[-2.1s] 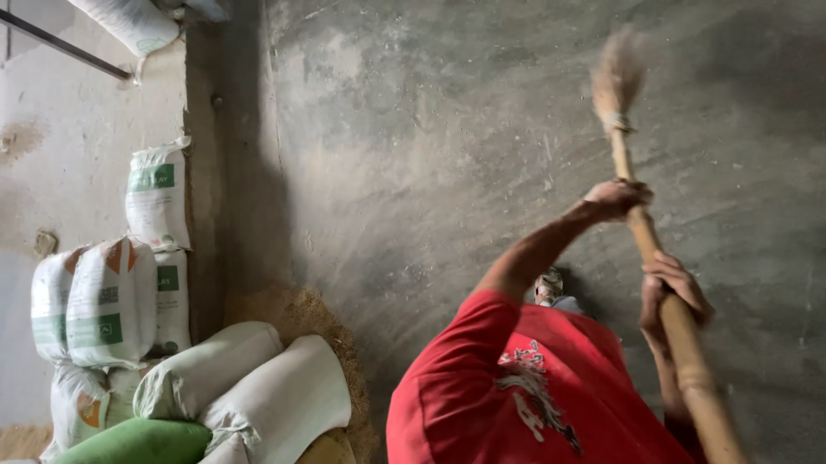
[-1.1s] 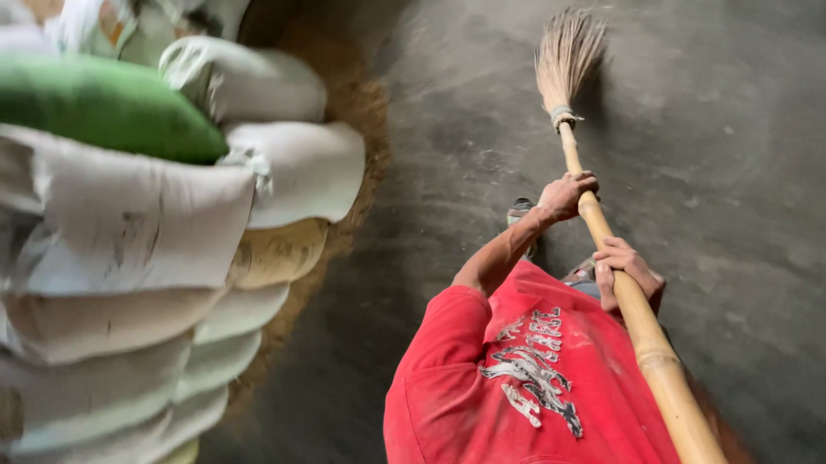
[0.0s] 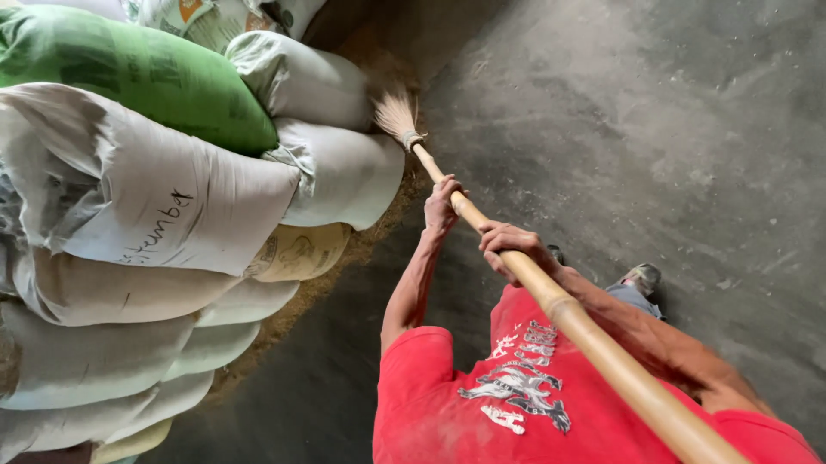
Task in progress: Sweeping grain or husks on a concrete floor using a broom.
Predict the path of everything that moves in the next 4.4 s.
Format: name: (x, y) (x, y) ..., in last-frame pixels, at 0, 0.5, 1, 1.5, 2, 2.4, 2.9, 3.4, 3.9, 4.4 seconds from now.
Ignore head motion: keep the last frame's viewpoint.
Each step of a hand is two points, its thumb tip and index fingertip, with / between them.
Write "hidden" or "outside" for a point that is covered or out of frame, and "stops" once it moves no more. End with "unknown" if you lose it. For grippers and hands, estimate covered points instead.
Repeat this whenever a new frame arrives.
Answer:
bamboo-handled straw broom: (472, 218) (601, 204) outside outside (680, 206) (546, 168) (497, 139) (658, 93) outside outside
left hand: (469, 193)/(461, 188) (579, 173)/(580, 159) (801, 234)/(810, 225) (825, 301)/outside (662, 196)/(665, 185) (536, 164)/(535, 149) (488, 125)/(481, 119) (649, 72)/(648, 62) outside (780, 197)/(799, 188)
right hand: (491, 256)/(492, 254) (633, 254)/(637, 253) outside outside (714, 228)/(718, 226) (558, 182)/(562, 175) (520, 157)/(522, 152) (680, 115)/(686, 110) outside outside

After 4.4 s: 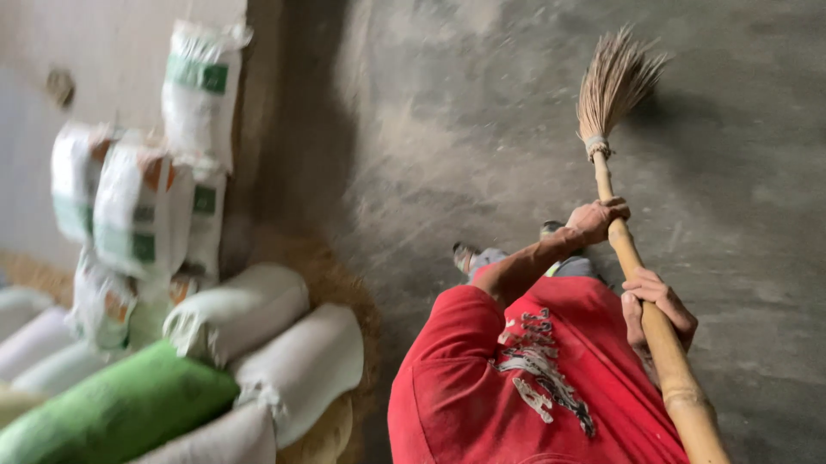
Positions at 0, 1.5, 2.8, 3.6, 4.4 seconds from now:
bamboo-handled straw broom: (626, 250) (329, 286) (583, 121) (401, 154) (303, 222)
left hand: (619, 228)/(626, 217) (337, 268)/(332, 270) (588, 106)/(595, 95) (411, 156)/(408, 143) (323, 220)/(317, 222)
right hand: (629, 290)/(633, 291) (332, 309)/(322, 306) (574, 160)/(579, 164) (381, 158)/(380, 157) (285, 217)/(280, 216)

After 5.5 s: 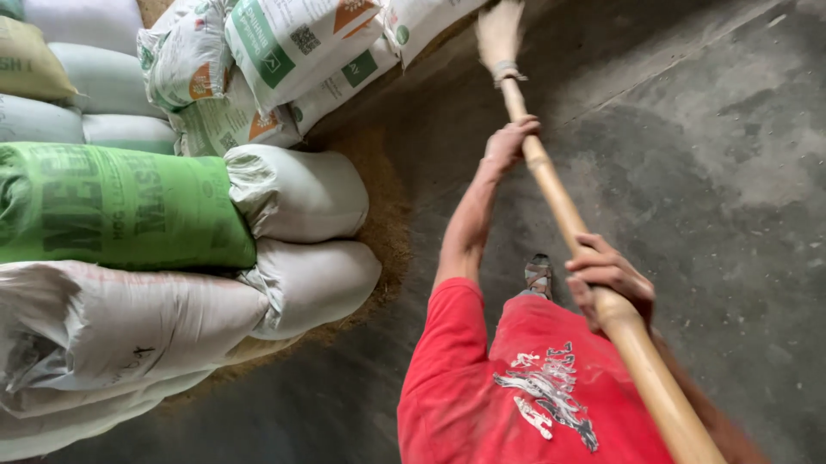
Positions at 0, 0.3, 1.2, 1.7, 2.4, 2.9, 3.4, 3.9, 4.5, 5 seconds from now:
bamboo-handled straw broom: (546, 178) (488, 211) (561, 206) (548, 181) (464, 219) (445, 250) (676, 279) outside (698, 330) (534, 258)
left hand: (525, 148)/(538, 132) (478, 184)/(473, 178) (556, 176)/(547, 168) (544, 151)/(550, 140) (463, 174)/(454, 176) (441, 203)/(432, 206) (669, 252)/(657, 233) (820, 385)/outside (673, 305)/(687, 296) (534, 238)/(530, 228)
right hand: (578, 272)/(582, 272) (535, 284)/(540, 282) (701, 397)/(699, 381) (571, 300)/(591, 304) (520, 342)/(523, 332) (528, 378)/(538, 366) outside outside (737, 453)/(742, 463) (555, 337)/(568, 341)

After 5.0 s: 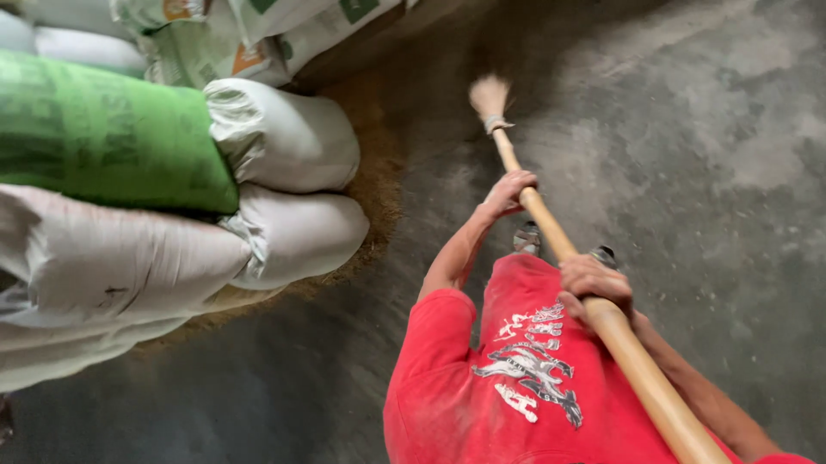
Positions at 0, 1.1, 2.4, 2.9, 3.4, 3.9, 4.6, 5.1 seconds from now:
bamboo-handled straw broom: (541, 215) (593, 200) (742, 187) (581, 126) (491, 140) (605, 91) outside outside
left hand: (537, 199)/(535, 188) (573, 174)/(574, 163) (696, 180)/(710, 168) (559, 133)/(561, 117) (481, 140)/(471, 138) (569, 102)/(559, 95) outside (807, 124)/(825, 108)
right hand: (562, 290)/(575, 294) (643, 322)/(668, 328) (808, 265)/outside (637, 174)/(654, 176) (542, 174)/(557, 170) (773, 128)/(792, 127) outside outside

